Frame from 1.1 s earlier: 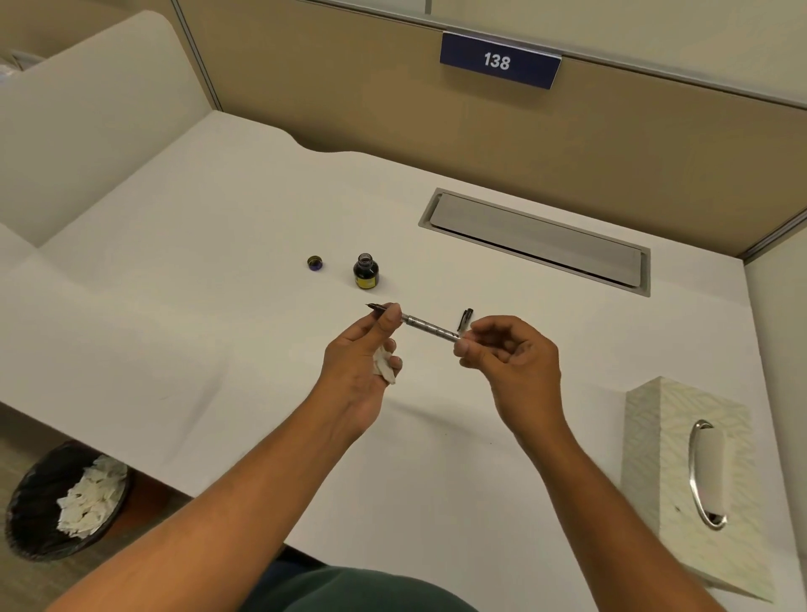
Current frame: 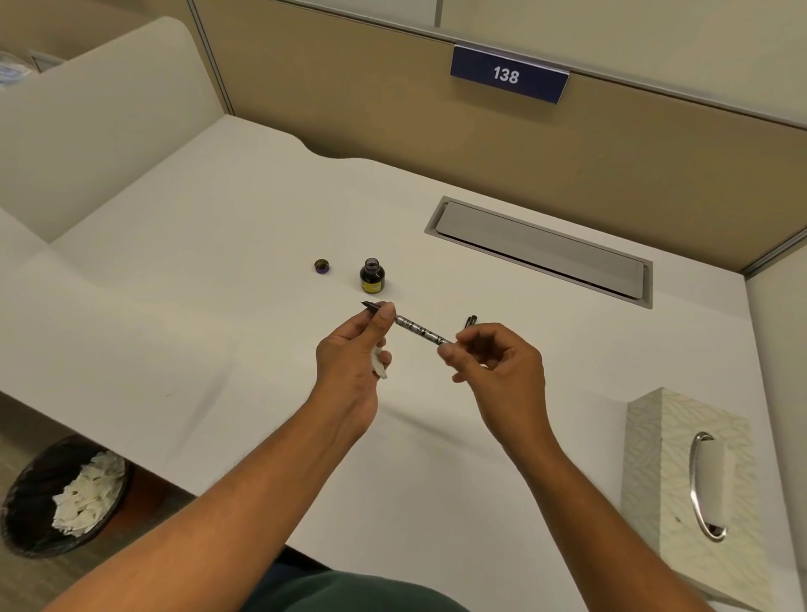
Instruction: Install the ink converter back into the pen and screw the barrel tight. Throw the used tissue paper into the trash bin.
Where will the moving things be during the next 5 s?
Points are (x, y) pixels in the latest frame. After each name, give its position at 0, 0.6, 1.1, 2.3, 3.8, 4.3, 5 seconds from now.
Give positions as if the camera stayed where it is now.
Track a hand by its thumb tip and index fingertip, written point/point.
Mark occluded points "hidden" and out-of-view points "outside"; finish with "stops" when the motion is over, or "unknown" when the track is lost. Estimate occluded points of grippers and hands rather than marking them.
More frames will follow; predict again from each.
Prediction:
silver fountain pen: (411, 326) (411, 326) (403, 326) (362, 318) (446, 329) (446, 329) hidden
crumpled white tissue: (377, 363) (376, 363) (369, 362) (303, 312) (347, 305) (240, 334) outside
left hand: (395, 311)/(392, 310) (396, 312)/(394, 309) (392, 312)/(387, 302) (333, 279)/(339, 277) (342, 298)/(347, 288) (236, 330)/(245, 319) outside
right hand: (448, 346)/(456, 343) (444, 345)/(447, 348) (433, 350)/(433, 354) (336, 316)/(338, 311) (378, 312)/(377, 305) (256, 331)/(231, 323) outside

